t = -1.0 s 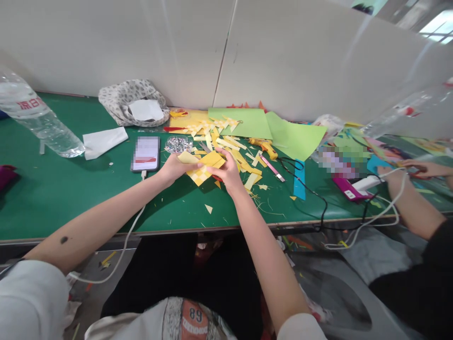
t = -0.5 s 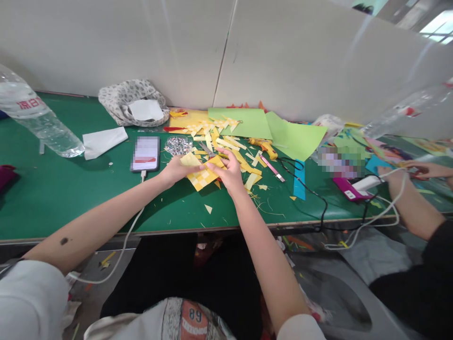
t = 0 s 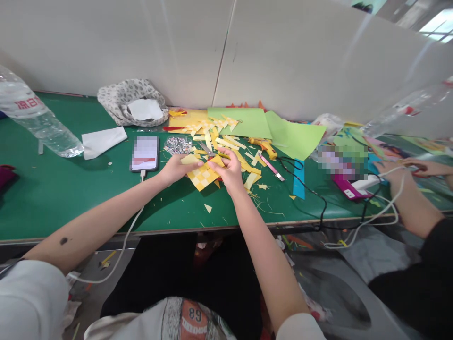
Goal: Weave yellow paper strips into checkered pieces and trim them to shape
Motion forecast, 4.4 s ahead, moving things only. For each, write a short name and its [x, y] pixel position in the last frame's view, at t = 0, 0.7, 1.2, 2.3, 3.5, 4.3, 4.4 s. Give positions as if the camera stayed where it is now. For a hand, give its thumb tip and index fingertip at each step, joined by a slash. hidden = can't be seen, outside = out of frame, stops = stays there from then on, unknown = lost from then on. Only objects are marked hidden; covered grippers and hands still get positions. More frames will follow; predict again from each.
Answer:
yellow checkered woven paper piece: [202, 172] [203, 169] [202, 162] [203, 166] [202, 168] [202, 172] [202, 172]
left hand: [203, 165]/[201, 164] [204, 166]/[200, 162] [200, 157]/[195, 156] [202, 167]/[198, 160] [203, 168]/[195, 163] [200, 161]/[198, 160] [200, 161]/[198, 160]
right hand: [210, 162]/[218, 149] [212, 159]/[222, 147] [212, 156]/[212, 157] [209, 161]/[210, 159] [207, 165]/[207, 159] [207, 164]/[210, 164] [207, 164]/[210, 165]

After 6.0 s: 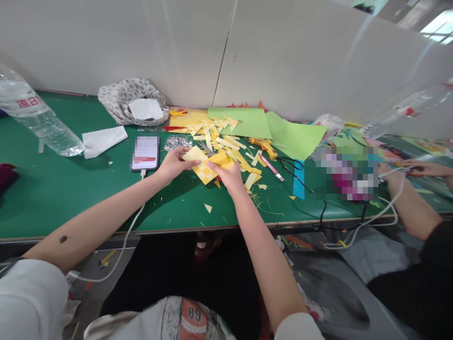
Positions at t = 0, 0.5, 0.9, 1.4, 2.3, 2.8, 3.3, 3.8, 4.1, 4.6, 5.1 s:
left hand: [201, 163]/[194, 155] [200, 162]/[194, 154] [202, 163]/[198, 154] [204, 166]/[201, 157] [200, 162]/[191, 154] [205, 174]/[205, 161] [204, 170]/[203, 157] [201, 162]/[198, 154] stops

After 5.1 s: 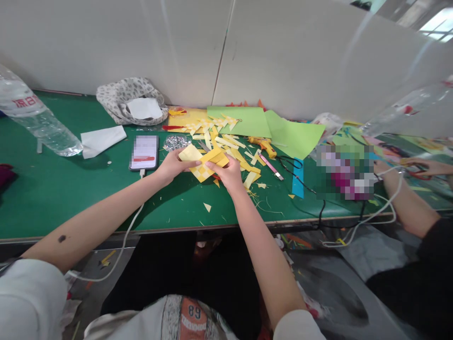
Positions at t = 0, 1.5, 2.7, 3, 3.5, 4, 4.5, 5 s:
yellow checkered woven paper piece: [202, 163] [200, 161] [204, 170] [202, 159] [199, 170] [195, 175] [195, 179] [196, 179]
left hand: [202, 163]/[199, 155] [200, 159]/[195, 152] [193, 178]/[205, 174] [197, 160]/[193, 151] [199, 167]/[197, 158] [194, 175]/[196, 163] [196, 173]/[195, 167] [193, 161]/[192, 151]
right hand: [207, 162]/[211, 158] [213, 157]/[220, 150] [213, 160]/[217, 150] [232, 145]/[219, 151] [206, 165]/[211, 153] [201, 171]/[204, 162] [200, 175]/[201, 166] [202, 175]/[203, 168]

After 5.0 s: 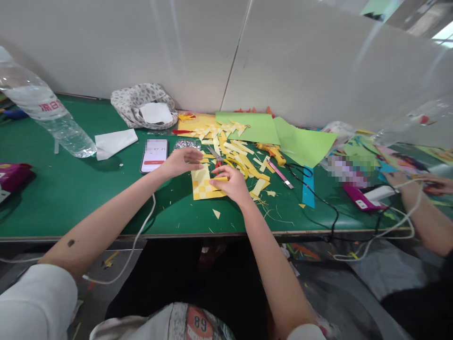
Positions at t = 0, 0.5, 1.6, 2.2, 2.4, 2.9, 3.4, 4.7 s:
yellow hot glue gun: [272, 151] [272, 151] [272, 151] [272, 151] [272, 151] [272, 151] [273, 149] [225, 159]
left hand: [203, 167]/[203, 157] [203, 193]/[204, 194] [201, 193]/[207, 190] [200, 193]/[208, 191] [201, 193]/[206, 191] stops
right hand: [212, 181]/[213, 174] [213, 182]/[215, 178] [210, 178]/[205, 171] [210, 179]/[206, 168] [213, 183]/[207, 164] [219, 177]/[212, 164] [268, 151]/[277, 151] [231, 165]/[236, 163]

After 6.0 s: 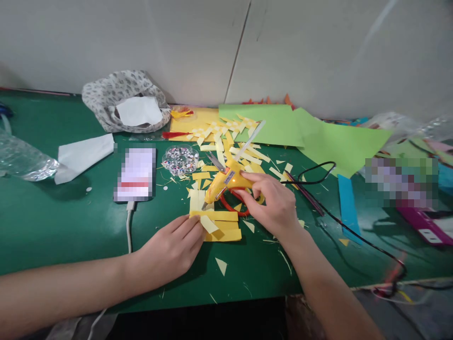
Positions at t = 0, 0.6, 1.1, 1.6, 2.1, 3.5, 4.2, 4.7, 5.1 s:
yellow hot glue gun: [230, 178] [228, 179] [240, 171] [253, 161] [257, 162] [271, 230] [261, 229] stops
left hand: [200, 240]/[204, 231] [200, 238]/[203, 232] [196, 238]/[207, 226] [196, 237]/[209, 226] [196, 236]/[209, 226] [209, 240]/[195, 241] stops
right hand: [242, 190]/[251, 199] [240, 190]/[248, 200] [245, 183]/[260, 191] [253, 176]/[273, 181] [257, 175]/[276, 180] [276, 238]/[292, 257] [270, 240]/[282, 260] [272, 241]/[288, 266] [271, 238]/[286, 263]

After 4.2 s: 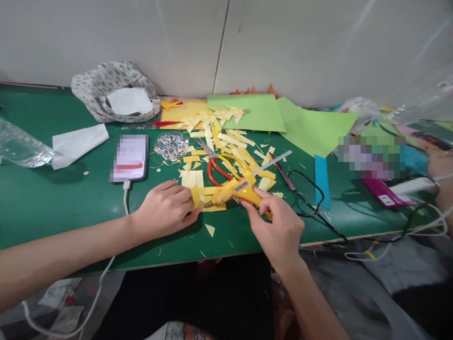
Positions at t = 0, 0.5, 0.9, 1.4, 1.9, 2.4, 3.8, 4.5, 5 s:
yellow hot glue gun: [239, 188] [240, 188] [241, 187] [248, 185] [269, 179] [268, 177] [274, 181] [238, 179] [237, 179]
left hand: [200, 207]/[186, 208] [200, 206]/[186, 208] [199, 208]/[186, 209] [200, 212]/[198, 203] [202, 205]/[195, 202] [204, 206]/[195, 202] [203, 191]/[196, 190] [195, 188]/[195, 190] [195, 188]/[194, 190]
right hand: [250, 202]/[258, 214] [252, 203]/[262, 217] [250, 201]/[261, 215] [256, 199]/[271, 214] [272, 193]/[291, 207] [271, 192]/[289, 206] [278, 196]/[296, 211] [247, 190]/[255, 206] [245, 189]/[255, 204]

